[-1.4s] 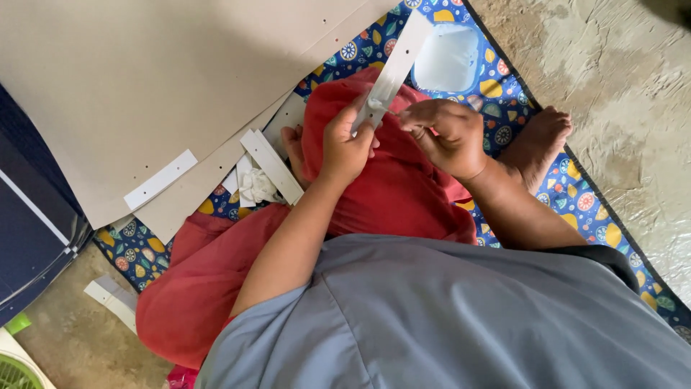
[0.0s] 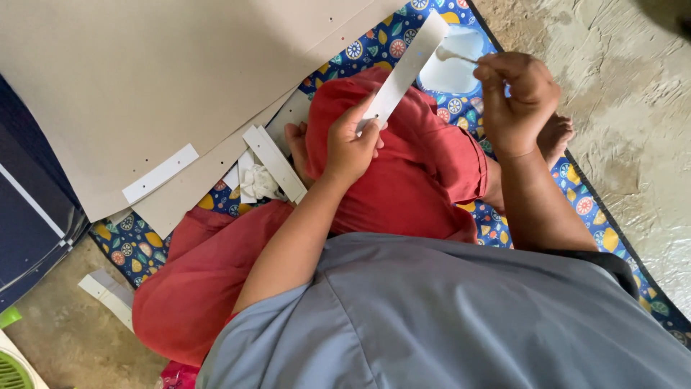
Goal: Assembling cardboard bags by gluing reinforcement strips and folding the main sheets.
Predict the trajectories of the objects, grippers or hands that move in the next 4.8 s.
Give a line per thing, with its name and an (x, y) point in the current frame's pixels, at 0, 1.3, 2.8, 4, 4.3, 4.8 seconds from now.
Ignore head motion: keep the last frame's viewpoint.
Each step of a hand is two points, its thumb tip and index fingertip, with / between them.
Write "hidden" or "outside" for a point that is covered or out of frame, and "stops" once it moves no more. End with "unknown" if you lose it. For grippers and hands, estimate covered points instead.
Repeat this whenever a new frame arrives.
white cardboard reinforcement strip: (404, 72) (328, 3) (319, 41) (316, 39) (314, 40) outside
left hand: (377, 125)/(376, 94) (290, 80)/(246, 31) (271, 75)/(268, 62) (277, 87)/(280, 56) (275, 85)/(278, 49) (270, 83)/(270, 41)
right hand: (478, 66)/(487, 75) (369, 25)/outside (350, 35)/(334, 11) (349, 33)/(333, 10) (350, 33)/(333, 12) (297, 9)/(308, 1)

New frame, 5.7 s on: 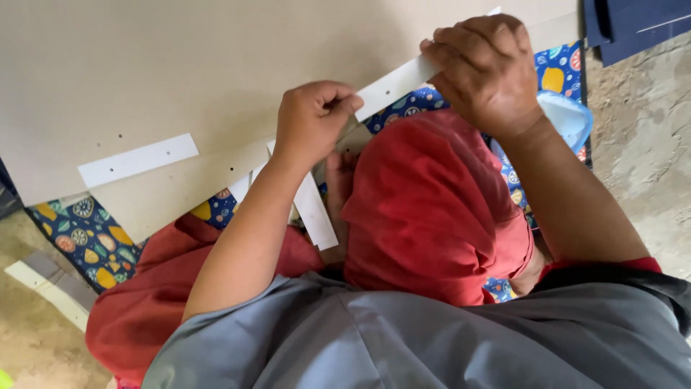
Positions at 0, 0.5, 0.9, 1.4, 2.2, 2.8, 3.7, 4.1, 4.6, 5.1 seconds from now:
white cardboard reinforcement strip: (423, 68) (415, 85) (399, 93) (398, 91) (406, 90) (407, 89) (407, 90) (408, 89) (408, 84) (408, 75)
left hand: (356, 105)/(353, 92) (353, 116)/(344, 61) (356, 117)/(361, 80) (357, 113)/(359, 96) (358, 118)/(361, 100) (359, 117)/(361, 101) (360, 117)/(360, 101) (361, 116)/(362, 101) (360, 111)/(360, 96) (361, 100)/(363, 89)
right hand: (430, 61)/(425, 41) (435, 95)/(424, 65) (417, 104)/(409, 76) (417, 102)/(408, 73) (447, 94)/(446, 71) (447, 89)/(445, 75) (447, 88)/(443, 79) (447, 87)/(444, 77) (444, 91)/(451, 67) (442, 80)/(445, 63)

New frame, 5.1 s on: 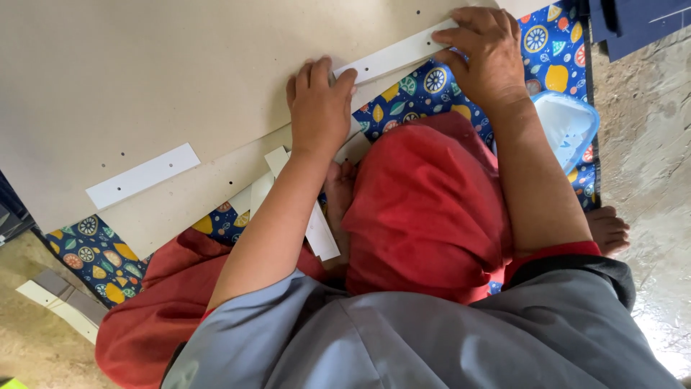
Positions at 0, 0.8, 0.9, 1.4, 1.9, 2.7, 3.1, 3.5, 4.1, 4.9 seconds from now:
left hand: (349, 88)/(351, 75) (346, 101)/(350, 69) (345, 97)/(349, 69) (342, 96)/(350, 65) (345, 92)/(348, 64) (347, 91)/(347, 57) (346, 90)/(350, 76) (344, 90)/(350, 74) (344, 101)/(344, 58) (335, 101)/(350, 70)
right hand: (437, 57)/(439, 38) (439, 61)/(445, 35) (440, 61)/(445, 36) (440, 61)/(445, 37) (440, 62)/(446, 38) (427, 68)/(431, 43) (419, 72)/(421, 48) (411, 71)/(418, 44) (399, 66)/(400, 50) (402, 81)/(390, 62)

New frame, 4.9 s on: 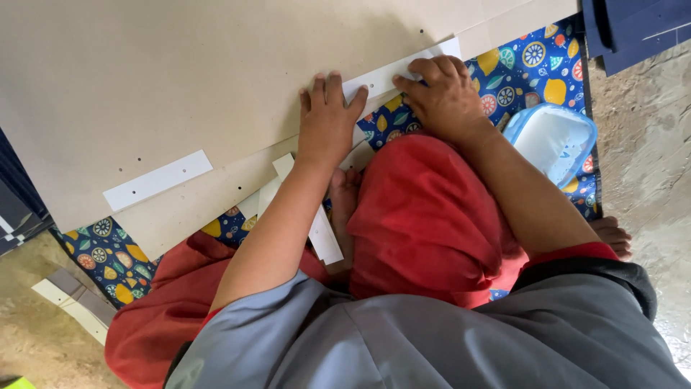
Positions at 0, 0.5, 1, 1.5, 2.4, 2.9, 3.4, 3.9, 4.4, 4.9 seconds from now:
white cardboard reinforcement strip: (397, 72) (397, 74) (401, 71) (399, 72) (396, 72) (396, 71) (389, 69) (395, 67) (397, 105) hidden
large navy and beige POLO bag sheet: (248, 70) (248, 70) (248, 70) (248, 70) (248, 70) (248, 70) (248, 70) (248, 70) (264, 117) (185, 102)
left hand: (345, 116)/(361, 88) (345, 116)/(361, 89) (344, 115)/(361, 88) (343, 115)/(360, 87) (344, 111)/(358, 86) (341, 105)/(347, 77) (337, 107)/(347, 79) (336, 103)/(342, 67) (334, 135)/(339, 109) (313, 109)/(307, 94)
right hand: (410, 99)/(399, 81) (407, 95)/(399, 80) (468, 60)/(456, 50) (461, 65)/(446, 52) (412, 79)/(398, 68) (462, 60)/(448, 43) (385, 88)/(370, 68) (409, 74)/(400, 56) (537, 34)/(537, 20) (382, 110)/(365, 92)

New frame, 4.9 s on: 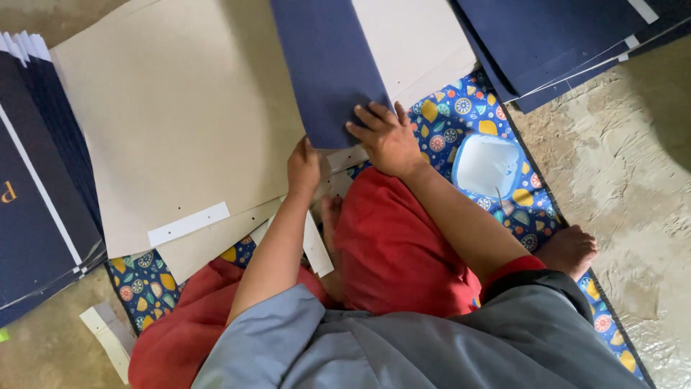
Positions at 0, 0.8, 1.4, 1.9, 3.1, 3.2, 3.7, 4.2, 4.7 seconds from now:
large navy and beige POLO bag sheet: (221, 103) (223, 82) (206, 108) (237, 182) (231, 293) (236, 293) (240, 282) (224, 290) (233, 286)
left hand: (311, 140)/(310, 135) (358, 124)/(338, 97) (364, 149)/(353, 106) (335, 221)/(353, 201) (215, 293)/(160, 276) (217, 287)/(177, 277) (209, 281)/(172, 282) (236, 280)/(206, 251) (275, 260)/(271, 259)
right hand: (363, 140)/(350, 126) (391, 100)/(409, 76) (368, 122)/(379, 88) (404, 183)/(423, 152) (331, 267)/(319, 229) (333, 267)/(321, 230) (309, 264)/(303, 233) (307, 256)/(306, 237) (308, 260)/(303, 246)

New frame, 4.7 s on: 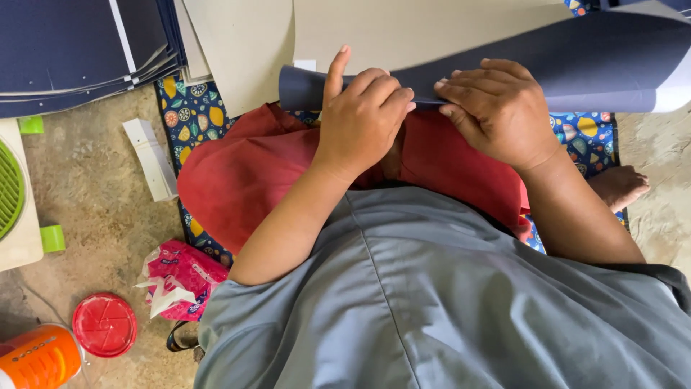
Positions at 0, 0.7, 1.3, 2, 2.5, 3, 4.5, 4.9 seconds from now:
white cardboard reinforcement strip: (306, 67) (311, 65) (307, 72) (303, 81) (313, 83) (318, 88) (491, 144) (504, 125)
large navy and beige POLO bag sheet: (453, 43) (445, 36) (449, 40) (442, 45) (457, 54) (469, 46) (317, 50) (318, 54)
left hand: (410, 96)/(407, 93) (358, 94)/(352, 91) (357, 96)/(344, 70) (376, 103)/(375, 108) (376, 104)/(376, 112) (375, 102)/(378, 111) (318, 145)/(277, 126) (367, 155)/(321, 130)
right hand: (441, 107)/(442, 89) (440, 95)/(448, 92) (426, 102)/(431, 94) (476, 104)/(488, 96) (576, 103)/(584, 96) outside (473, 63)/(486, 14) (372, 136)/(348, 126)

